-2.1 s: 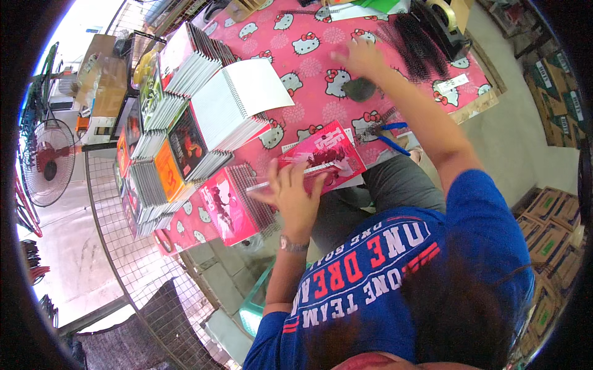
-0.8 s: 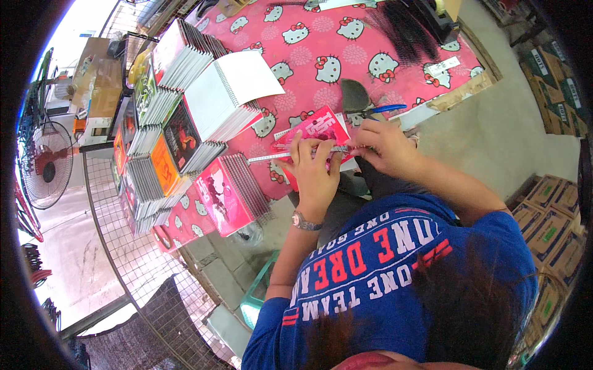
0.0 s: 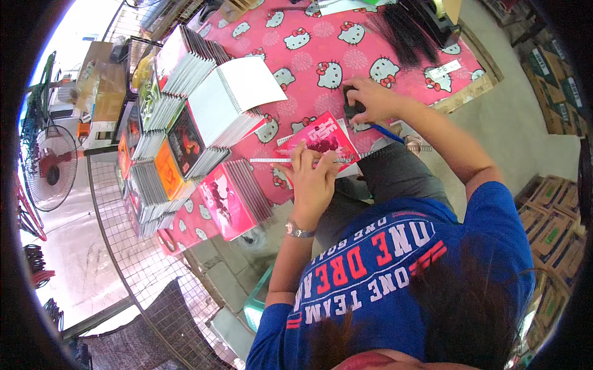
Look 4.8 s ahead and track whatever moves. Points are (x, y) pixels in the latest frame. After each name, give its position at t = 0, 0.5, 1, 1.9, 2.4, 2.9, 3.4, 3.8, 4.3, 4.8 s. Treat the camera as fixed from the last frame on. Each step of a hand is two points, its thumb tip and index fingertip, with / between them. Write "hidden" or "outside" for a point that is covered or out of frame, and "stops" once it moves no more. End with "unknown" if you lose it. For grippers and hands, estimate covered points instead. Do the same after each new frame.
pink spiral notebook: (300, 162) (299, 164) (298, 166) (298, 164) (295, 169) (300, 163) (301, 170) (303, 162) (309, 164) (329, 170)
dark grey rubber block: (353, 102) (354, 99) (354, 99) (354, 99) (339, 116) (330, 150) (324, 153) (313, 138) (303, 141) (306, 145)
black spiral binding coil: (385, 151) (353, 158) (345, 160) (336, 159) (328, 175) (337, 164) (335, 173) (327, 163) (322, 159) (313, 181)
right hand: (356, 117)/(352, 102) (356, 167)/(352, 158) (347, 162)/(339, 154) (345, 164)/(337, 155) (343, 132)/(331, 114) (345, 167)/(324, 161) (337, 167)/(321, 154) (325, 141)/(310, 139) (317, 149)/(296, 146) (307, 136)/(296, 138)

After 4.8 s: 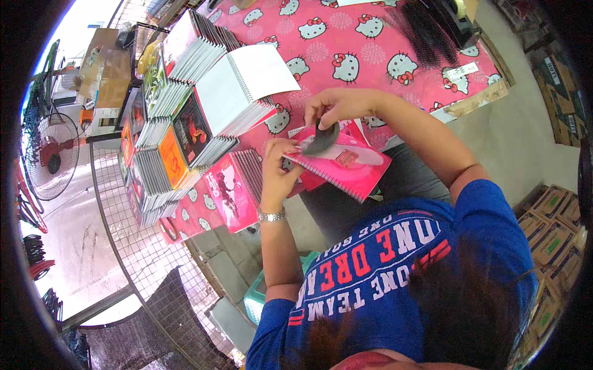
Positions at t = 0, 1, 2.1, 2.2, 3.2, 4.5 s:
pink spiral notebook: (341, 166) (335, 161) (314, 126) (314, 127) (235, 209) (231, 195)
dark grey rubber block: (322, 140) (319, 136) (354, 80) stops
blue-handled pliers: hidden hidden (315, 174) (306, 176) (388, 127) (396, 120)
black spiral binding coil: (324, 177) (340, 155) (295, 116) (296, 114) (240, 195) hidden
left hand: (305, 160)/(296, 148) (308, 161)/(300, 150) (284, 155)/(279, 151) (283, 156)/(279, 152) (200, 166)/(203, 163) (262, 145)/(256, 136)
right hand: (322, 131)/(309, 131) (332, 147)/(311, 144) (332, 172)/(318, 147) (324, 175)/(309, 149) (394, 122)/(385, 102) (421, 30)/(422, 25)

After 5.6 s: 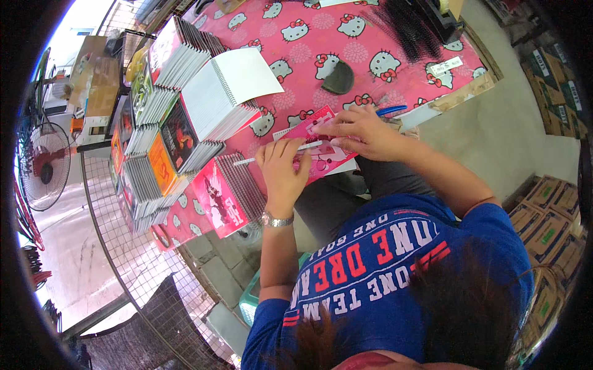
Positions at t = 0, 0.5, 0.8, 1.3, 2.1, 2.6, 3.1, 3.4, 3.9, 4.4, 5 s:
pink spiral notebook: (280, 155) (280, 161) (281, 156) (284, 160) (288, 162) (289, 163) (292, 164) (293, 162) (307, 155) (307, 157) (305, 161)
dark grey rubber block: (338, 79) (338, 79) (338, 79) (338, 79) (333, 140) (320, 143) (307, 150) (300, 144) (293, 117) (290, 140) (281, 145)
black spiral binding coil: (338, 141) (331, 149) (328, 145) (329, 151) (343, 156) (330, 162) (329, 160) (327, 160) (336, 142) (325, 149) (310, 157)
left hand: (306, 152)/(302, 142) (309, 155)/(302, 149) (314, 150)/(308, 141) (318, 155)/(319, 142) (320, 165)/(306, 155) (320, 168)/(303, 157) (301, 168)/(281, 154) (300, 167)/(283, 155) (292, 159)/(280, 148) (285, 159)/(270, 154) (282, 163)/(268, 155)
right hand: (341, 141)/(324, 134) (329, 156)/(318, 150) (329, 149)/(311, 134) (328, 146)/(321, 126) (339, 155)/(317, 144) (336, 164)/(314, 156) (318, 161)/(295, 155) (314, 163)/(292, 154) (303, 133)/(288, 125) (302, 152)/(284, 146) (291, 153)/(278, 151)

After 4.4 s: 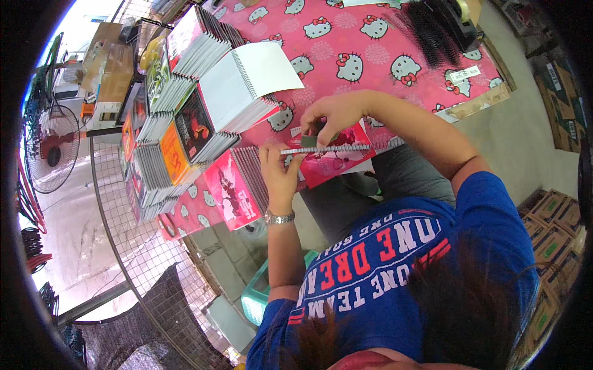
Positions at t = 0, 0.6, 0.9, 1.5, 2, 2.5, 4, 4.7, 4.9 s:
pink spiral notebook: (324, 155) (322, 158) (321, 158) (321, 152) (314, 121) (319, 123) (231, 193) stops
pink spiral notebook: (338, 140) (338, 140) (338, 140) (338, 140) (338, 140) (338, 140) (338, 140) (332, 152) (311, 155)
dark grey rubber block: (310, 137) (300, 142) (298, 139) (291, 140) (379, 69) stops
blue-handled pliers: hidden hidden hidden hidden (392, 129) (311, 176) (396, 120) stops
black spiral binding coil: (343, 148) (328, 156) (324, 155) (322, 150) (301, 112) (306, 116) hidden hidden hidden
black spiral binding coil: hidden hidden hidden hidden hidden hidden hidden (406, 72) (386, 113)
left hand: (302, 156)/(287, 150) (299, 160)/(285, 151) (297, 160)/(284, 150) (294, 156)/(280, 146) (286, 156)/(280, 151) (290, 158)/(287, 152) (290, 142)/(288, 127) (324, 147)/(320, 126) (318, 148)/(320, 130)
right hand: (321, 150)/(303, 143) (310, 151)/(296, 147) (307, 149)/(292, 150) (298, 150)/(290, 148) (395, 131)/(389, 102) (327, 177)/(309, 151) (414, 34)/(416, 33) (407, 76)/(395, 62) (388, 124)/(373, 102)

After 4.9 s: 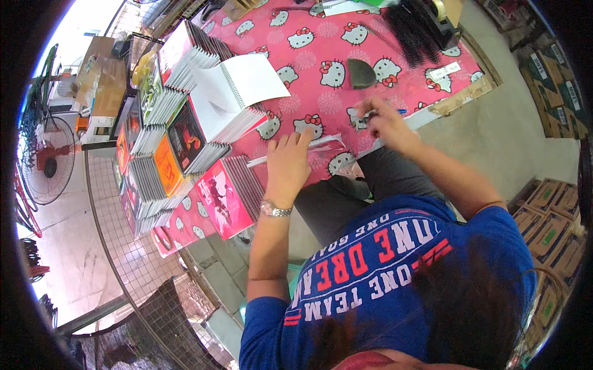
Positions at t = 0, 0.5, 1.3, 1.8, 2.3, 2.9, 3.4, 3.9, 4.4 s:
pink spiral notebook: (296, 154) (284, 158) (285, 156) (285, 158) (287, 160) (289, 159) (292, 159) (308, 157) (316, 157)
dark grey rubber block: (361, 73) (361, 73) (361, 73) (361, 73) (329, 138) (328, 144) (305, 142) (321, 144) (296, 140)
black spiral binding coil: (371, 115) (331, 144) (328, 138) (320, 139) (338, 149) (342, 157) (337, 155) (354, 155) (334, 152)
left hand: (306, 151)/(307, 134) (315, 151)/(309, 141) (315, 147)/(311, 139) (316, 151)/(316, 138) (314, 160)/(306, 152) (319, 163)/(302, 152) (297, 165)/(284, 154) (310, 165)/(298, 153) (293, 167)/(282, 159)
right hand: (372, 125)/(357, 105) (328, 156)/(320, 126) (336, 144)/(322, 135) (326, 146)/(318, 133) (340, 135)/(325, 130) (332, 147)/(314, 145) (311, 146)/(299, 145) (326, 148)/(310, 144) (309, 152)/(294, 148)

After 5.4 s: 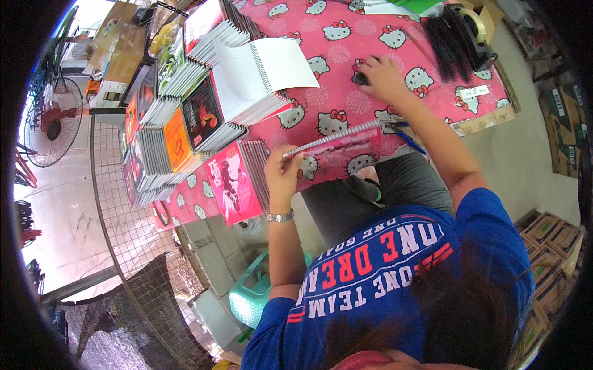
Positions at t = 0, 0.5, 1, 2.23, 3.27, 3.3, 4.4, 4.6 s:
pink spiral notebook: (336, 143) (325, 131) (327, 132) (228, 183) (209, 185) stops
dark grey rubber block: (361, 79) (373, 75) stops
blue-handled pliers: (402, 130) (379, 149) (307, 191) (416, 127) hidden hidden hidden hidden
black spiral binding coil: (335, 136) (309, 120) (317, 125) hidden hidden hidden hidden hidden
left hand: (301, 155)/(297, 151) (294, 159)/(289, 153) (299, 169)/(295, 157) (229, 184)/(216, 174) (462, 122)/(463, 112) (467, 124)/(468, 115) (480, 153)/(486, 143) (483, 148)/(486, 143)
right hand: (364, 96)/(358, 76) (381, 158)/(376, 130) (323, 191)/(309, 164) (411, 129)/(413, 106) (473, 135)/(473, 123) (484, 133)/(485, 122) (502, 116)/(500, 112) (490, 104)/(493, 100)

